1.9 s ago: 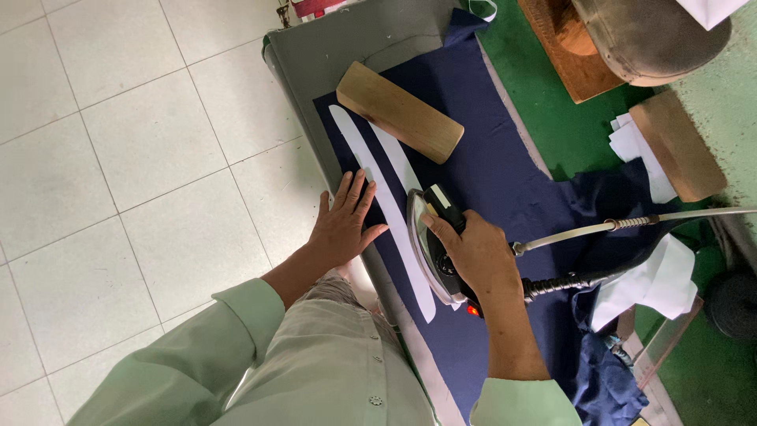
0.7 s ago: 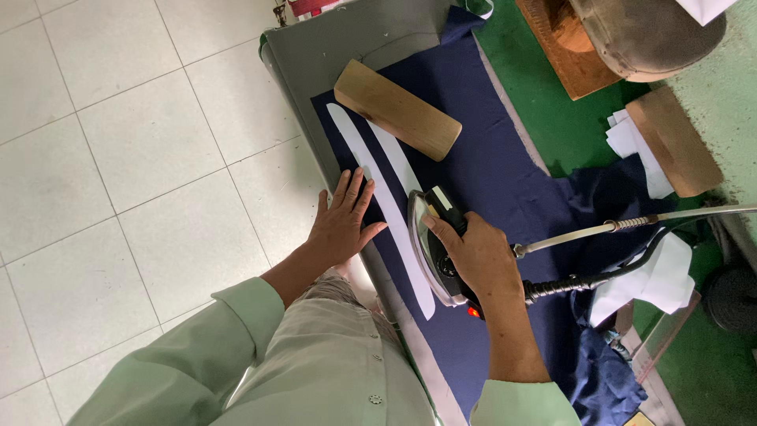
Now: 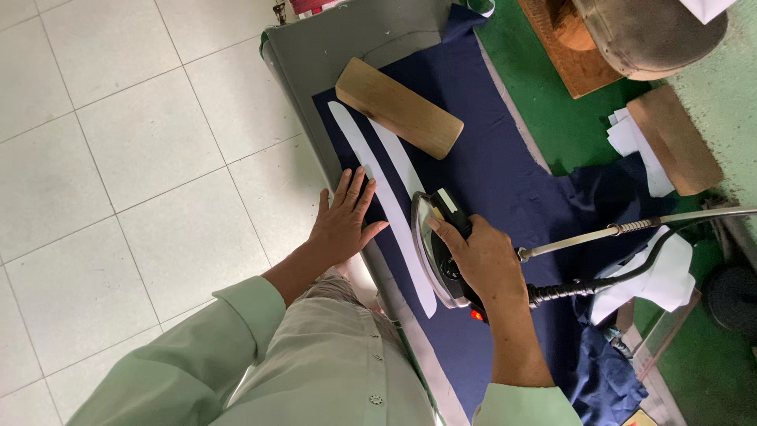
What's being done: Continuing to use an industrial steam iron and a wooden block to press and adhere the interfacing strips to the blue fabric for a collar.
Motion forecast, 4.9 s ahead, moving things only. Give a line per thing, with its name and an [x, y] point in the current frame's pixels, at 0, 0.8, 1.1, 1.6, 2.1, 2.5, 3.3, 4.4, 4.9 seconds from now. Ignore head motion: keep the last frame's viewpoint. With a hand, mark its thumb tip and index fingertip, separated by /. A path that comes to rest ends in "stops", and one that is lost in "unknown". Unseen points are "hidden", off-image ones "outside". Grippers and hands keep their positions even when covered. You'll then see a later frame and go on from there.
industrial steam iron: [446, 252] [444, 246] [435, 228] [418, 192] [446, 231] [460, 256] [479, 299] [471, 352] [448, 218]
wooden pressing block: [400, 108] [400, 108] [400, 108] [400, 108] [402, 107] [398, 107] [424, 195] [437, 207] [395, 60]
left hand: [385, 223]/[375, 181] [385, 224]/[375, 180] [385, 225]/[376, 181] [370, 195]/[365, 168] [411, 145]/[441, 95] [410, 143]/[446, 116] [417, 240]/[465, 222] [449, 247]/[487, 217] [418, 90]/[445, 48]
right hand: [434, 219]/[460, 240] [434, 212]/[460, 237] [425, 191]/[450, 217] [402, 155]/[434, 179] [438, 206]/[461, 234] [462, 231]/[477, 263] [483, 277]/[493, 309] [477, 371]/[497, 341] [471, 184]/[466, 224]

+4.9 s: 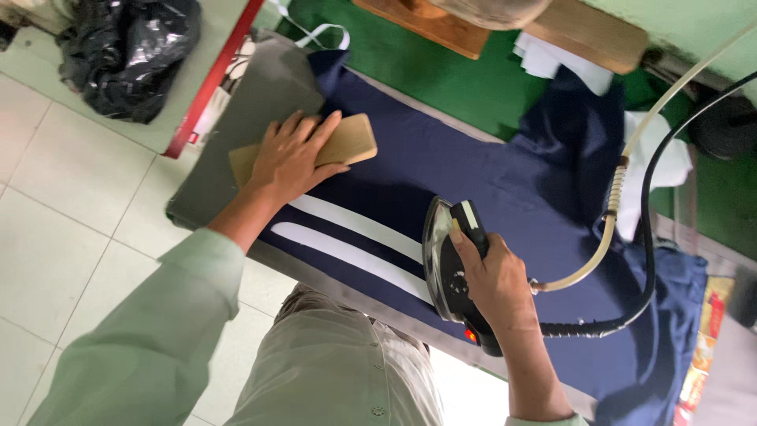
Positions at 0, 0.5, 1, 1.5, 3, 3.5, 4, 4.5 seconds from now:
industrial steam iron: [458, 267] [359, 221] [301, 205] [305, 226] [291, 216] [286, 218] [300, 210] [323, 223]
wooden pressing block: [303, 153] [306, 106] stops
left hand: [344, 167]/[339, 113] [284, 142]/[281, 119] [258, 225]/[254, 211] [283, 237]/[261, 209] [280, 237]/[262, 208] [277, 238]/[260, 210] [277, 235]/[262, 207] [280, 196]/[266, 171]
right hand: [457, 228]/[475, 256] [338, 192]/[375, 206] [260, 180]/[310, 179] [265, 199]/[315, 195] [249, 192]/[296, 182] [243, 192]/[294, 181] [259, 182]/[311, 183] [283, 202]/[332, 206]

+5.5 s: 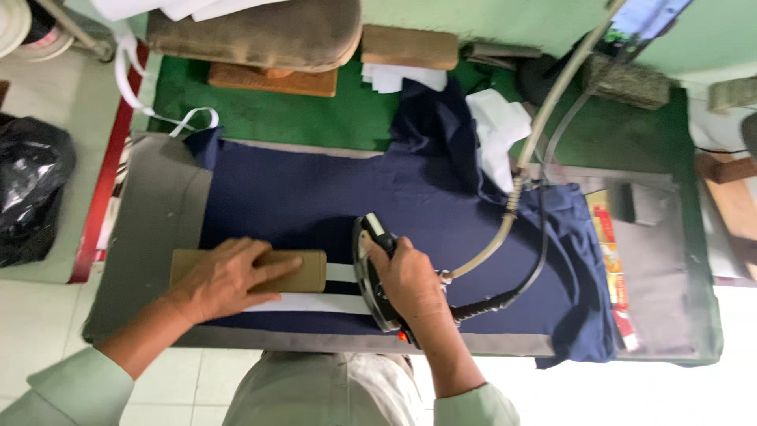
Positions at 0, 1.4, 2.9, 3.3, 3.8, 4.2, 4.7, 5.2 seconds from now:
industrial steam iron: [384, 276] [441, 294] [438, 279] [448, 281] [470, 293] [605, 302] [677, 268] [673, 261]
wooden pressing block: [248, 271] [249, 265] [310, 274] [338, 276] [370, 279] [422, 281] [453, 285] [391, 280]
left hand: [280, 297]/[296, 265] [283, 288]/[293, 256] [343, 299]/[356, 263] [370, 302]/[383, 266] [403, 308]/[417, 263] [456, 310]/[467, 265] [480, 312]/[490, 264] [418, 310]/[428, 260]
right hand: [369, 244]/[394, 256] [421, 292]/[445, 280] [434, 283]/[442, 262] [441, 276]/[456, 261] [462, 284]/[482, 274] [593, 282]/[612, 289] [666, 233]/[684, 248] [539, 252]/[560, 227]

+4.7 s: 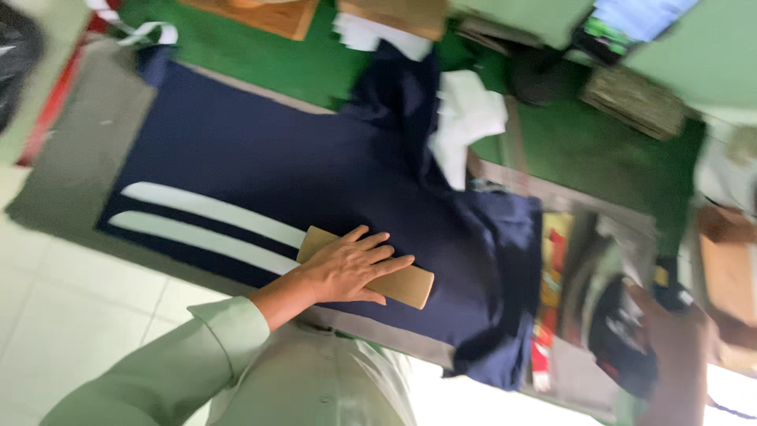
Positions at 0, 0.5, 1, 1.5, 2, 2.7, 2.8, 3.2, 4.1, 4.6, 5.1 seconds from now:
industrial steam iron: [627, 325] [617, 312] stops
wooden pressing block: [365, 267] [310, 245] [310, 243] [183, 199] [273, 227] [323, 220] [320, 210] [286, 127] stops
large tailor's scissors: hidden hidden hidden hidden hidden hidden hidden hidden [508, 217] [425, 296] [334, 380]
navy blue fabric: [337, 195] [337, 195] [337, 195] [337, 195] [337, 195] [327, 184] [327, 186] [328, 189] [316, 200] stops
left hand: [384, 302]/[410, 257] [322, 281]/[345, 233] [195, 218]/[165, 177] [91, 184]/[78, 156] [199, 204]/[181, 158] [328, 306]/[360, 249] [334, 290]/[360, 232] [359, 221]/[362, 185] [337, 322]/[334, 273] [321, 339]/[318, 345] [334, 306]/[340, 283]
right hand: [628, 285]/[643, 307] [468, 261]/[500, 241] [252, 253]/[255, 192] [111, 195]/[96, 144] [221, 208]/[259, 163] [527, 227]/[545, 224] [541, 234]/[556, 237] [491, 258]/[488, 263] [499, 260]/[519, 245] unknown

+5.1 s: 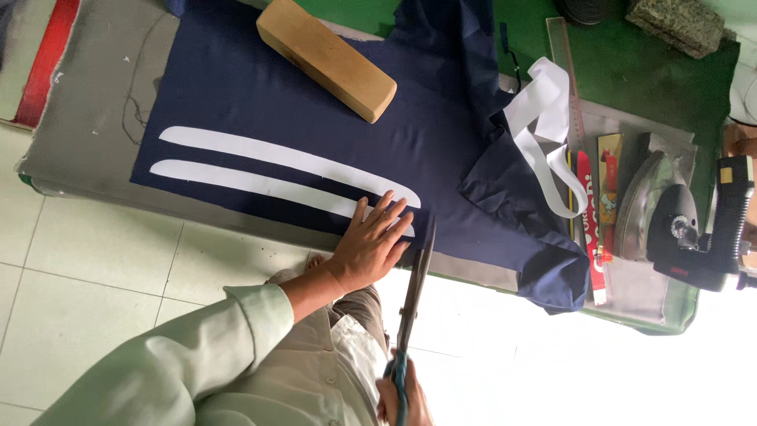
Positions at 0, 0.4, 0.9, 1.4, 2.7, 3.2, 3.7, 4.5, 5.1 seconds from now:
large tailor's scissors: [407, 319] [419, 319] [437, 309] [449, 299] hidden hidden [473, 220] [440, 191] [406, 175]
left hand: [407, 244]/[411, 220] [408, 242]/[412, 215] [412, 241]/[413, 210] [410, 243]/[408, 210] [420, 255]/[411, 211] [387, 210]/[342, 172] [387, 212]/[337, 173] [388, 213]/[332, 173] [303, 179]/[223, 144]
right hand: [381, 380]/[388, 354] [399, 377]/[401, 360] [435, 375]/[432, 353] [458, 352]/[453, 347] unknown

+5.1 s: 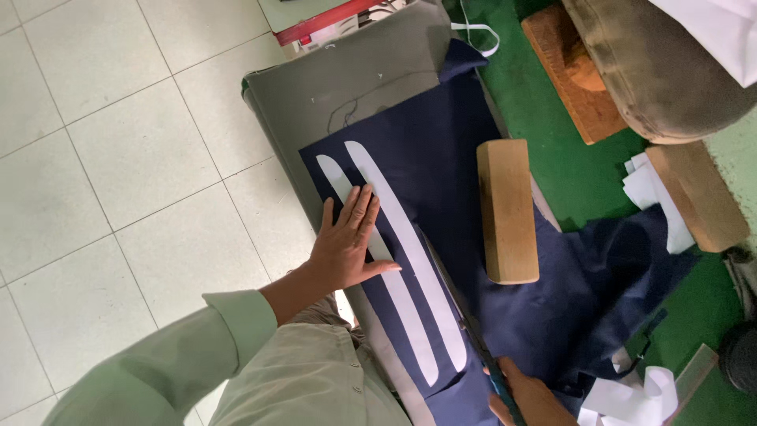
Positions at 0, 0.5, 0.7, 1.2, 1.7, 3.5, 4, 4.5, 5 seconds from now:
large tailor's scissors: [470, 328] [459, 300] [451, 283] [441, 254] [432, 235] [411, 309] [373, 282] [322, 245] [248, 193]
navy blue fabric: [485, 290] [485, 290] [485, 290] [485, 290] [485, 290] [485, 290] [485, 290] [471, 279] [471, 286]
left hand: [400, 269]/[378, 198] [398, 269]/[376, 196] [396, 269]/[375, 195] [395, 268]/[374, 194] [393, 268]/[372, 194] [333, 94]/[326, 52] [318, 132]/[324, 132] [305, 140]/[299, 144] [299, 145]/[299, 151]
right hand: [493, 398]/[489, 373] [480, 364]/[476, 345] [471, 347]/[469, 324] [460, 314]/[456, 290] [465, 293]/[450, 271] [395, 351]/[393, 349] unknown

